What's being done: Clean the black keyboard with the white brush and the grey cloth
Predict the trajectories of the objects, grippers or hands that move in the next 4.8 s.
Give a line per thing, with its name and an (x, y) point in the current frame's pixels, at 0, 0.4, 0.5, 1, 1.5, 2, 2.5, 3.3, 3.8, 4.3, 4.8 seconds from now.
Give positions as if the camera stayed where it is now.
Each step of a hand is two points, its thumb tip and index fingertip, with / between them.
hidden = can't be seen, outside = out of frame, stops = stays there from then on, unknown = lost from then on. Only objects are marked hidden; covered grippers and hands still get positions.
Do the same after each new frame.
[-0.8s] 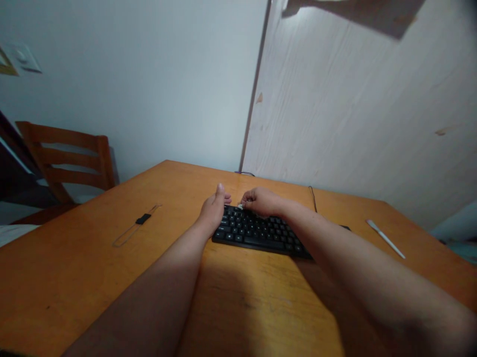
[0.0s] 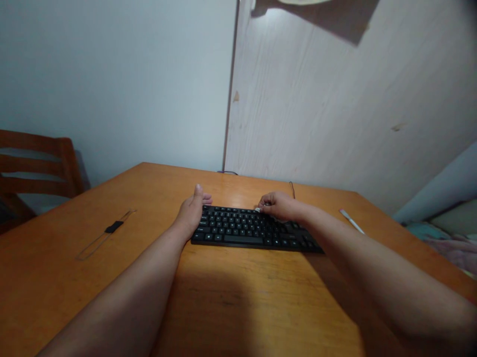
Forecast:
small crumpled light grey cloth: (258, 209) (273, 210) (272, 209) (263, 213) (267, 210) (266, 220) (271, 215) (278, 211) (253, 214) (244, 215) (258, 216)
left hand: (199, 185)/(212, 200) (199, 185)/(211, 199) (199, 185)/(211, 199) (200, 186)/(211, 200) (201, 186)/(212, 200) (201, 185)/(212, 200) (201, 185)/(211, 199) (202, 185)/(211, 200) (214, 194)/(213, 203) (216, 198)/(214, 202) (216, 198)/(213, 202)
right hand: (261, 211)/(260, 212) (274, 212)/(274, 212) (273, 211)/(273, 212) (265, 215)/(264, 214) (271, 213)/(269, 213) (271, 220)/(269, 221) (276, 217)/(274, 217) (282, 213)/(280, 214) (256, 214)/(254, 215) (248, 216)/(244, 215) (264, 218)/(259, 218)

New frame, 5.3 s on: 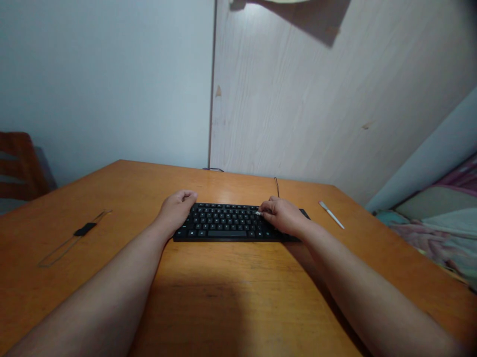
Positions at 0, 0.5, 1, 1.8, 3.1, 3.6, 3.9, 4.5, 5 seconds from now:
small crumpled light grey cloth: (259, 212) (272, 213) (259, 219) (249, 228) (270, 235) (287, 225) (275, 206) hidden hidden
right hand: (264, 214)/(260, 214) (278, 214)/(275, 214) (264, 220)/(261, 220) (258, 230)/(252, 231) (276, 234)/(272, 237) (291, 225)/(289, 227) (278, 205)/(275, 204) (274, 209)/(274, 212) (282, 225)/(282, 230)

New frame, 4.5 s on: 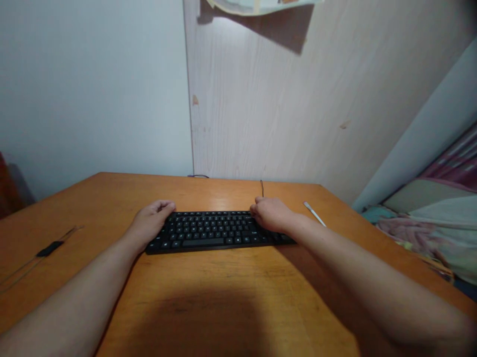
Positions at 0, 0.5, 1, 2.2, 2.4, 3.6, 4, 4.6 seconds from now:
small crumpled light grey cloth: hidden hidden (263, 238) (267, 230) (271, 236) (266, 216) (271, 226) (277, 239)
right hand: (255, 214)/(256, 217) (261, 230)/(263, 235) (269, 238)/(265, 239) (274, 233)/(267, 233) (277, 239)/(270, 240) (272, 218)/(265, 219) (277, 229)/(269, 227) (283, 243)/(277, 243)

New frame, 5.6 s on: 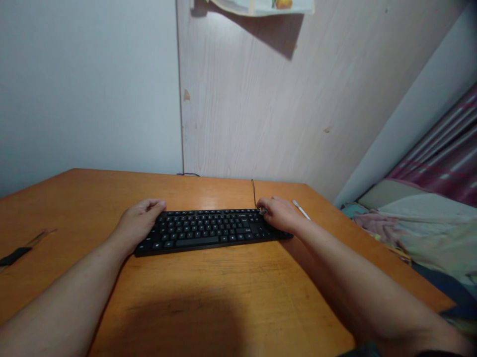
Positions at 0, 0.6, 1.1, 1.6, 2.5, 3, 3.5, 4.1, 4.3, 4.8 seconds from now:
small crumpled light grey cloth: (262, 211) (272, 229) (282, 222) (263, 207) (276, 208) (271, 210) (271, 212) (275, 219) (277, 222) (283, 222)
right hand: (267, 212)/(260, 210) (279, 234)/(269, 230) (283, 226)/(279, 222) (262, 210)/(263, 209) (277, 209)/(277, 210) (273, 213)/(269, 209) (274, 213)/(266, 214) (281, 223)/(273, 224) (281, 227)/(275, 228) (286, 228)/(280, 227)

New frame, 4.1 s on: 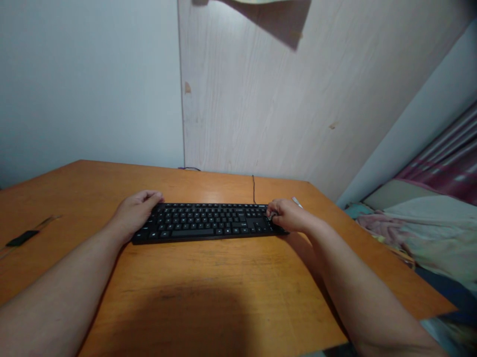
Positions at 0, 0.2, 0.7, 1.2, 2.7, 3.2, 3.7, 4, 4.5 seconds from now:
small crumpled light grey cloth: (273, 215) (274, 218) (280, 218) (273, 206) (282, 204) (278, 209) (283, 217) (288, 210) (278, 204)
right hand: (278, 220)/(270, 220) (278, 223)/(272, 224) (283, 224)/(277, 223) (278, 210)/(271, 207) (284, 209)/(279, 208) (282, 213)/(276, 211) (288, 223)/(283, 224) (289, 219)/(285, 218) (277, 209)/(275, 207)

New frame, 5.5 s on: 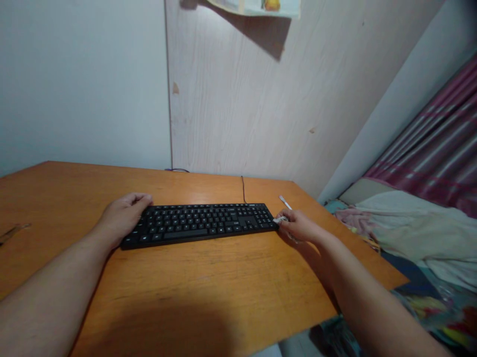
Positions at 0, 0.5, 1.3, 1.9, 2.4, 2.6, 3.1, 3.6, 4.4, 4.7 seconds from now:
small crumpled light grey cloth: (280, 219) (280, 226) (255, 231) (225, 236) (207, 240) (198, 242) (172, 246) (150, 249) hidden hidden
left hand: (153, 198)/(152, 203) (153, 198)/(151, 202) (153, 198)/(153, 202) (153, 198)/(155, 202) (153, 199)/(156, 203) (153, 199)/(156, 203) (149, 196)/(155, 206) (139, 190)/(156, 201) (125, 183)/(154, 200) (128, 184)/(153, 200)
right hand: (280, 225)/(278, 224) (281, 230)/(278, 231) (257, 233)/(255, 235) (226, 238)/(224, 240) (207, 241)/(207, 245) (199, 242)/(199, 247) (174, 245)/(175, 250) (150, 249)/(154, 253) (122, 256)/(127, 251) (154, 250)/(159, 248)

